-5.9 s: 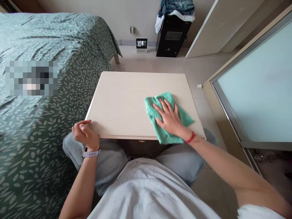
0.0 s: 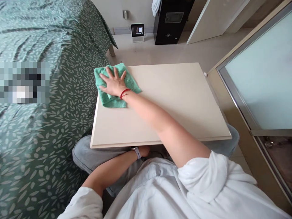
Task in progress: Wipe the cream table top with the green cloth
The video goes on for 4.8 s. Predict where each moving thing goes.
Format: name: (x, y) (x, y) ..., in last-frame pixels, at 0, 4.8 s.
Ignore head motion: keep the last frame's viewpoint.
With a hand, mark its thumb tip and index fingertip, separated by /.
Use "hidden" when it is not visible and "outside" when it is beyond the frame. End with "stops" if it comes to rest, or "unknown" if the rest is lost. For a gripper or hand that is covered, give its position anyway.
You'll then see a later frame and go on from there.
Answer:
green cloth: (114, 86) (148, 89)
right hand: (99, 88)/(101, 74) (139, 91)/(134, 79)

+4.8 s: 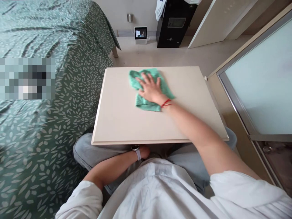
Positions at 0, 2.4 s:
green cloth: (149, 90) (171, 128)
right hand: (140, 91)/(136, 79) (161, 142)/(155, 127)

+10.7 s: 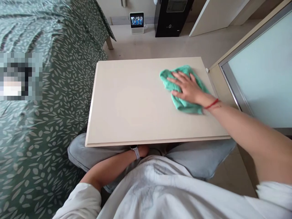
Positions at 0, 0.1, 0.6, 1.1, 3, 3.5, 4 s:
green cloth: (185, 89) (185, 73) (194, 102) (201, 93) (102, 90) (145, 68) (198, 76)
right hand: (170, 92)/(167, 79) (172, 73)/(172, 62) (176, 103)/(176, 87) (187, 92)/(187, 79) (82, 95)/(89, 92) (133, 62)/(134, 54) (194, 69)/(204, 63)

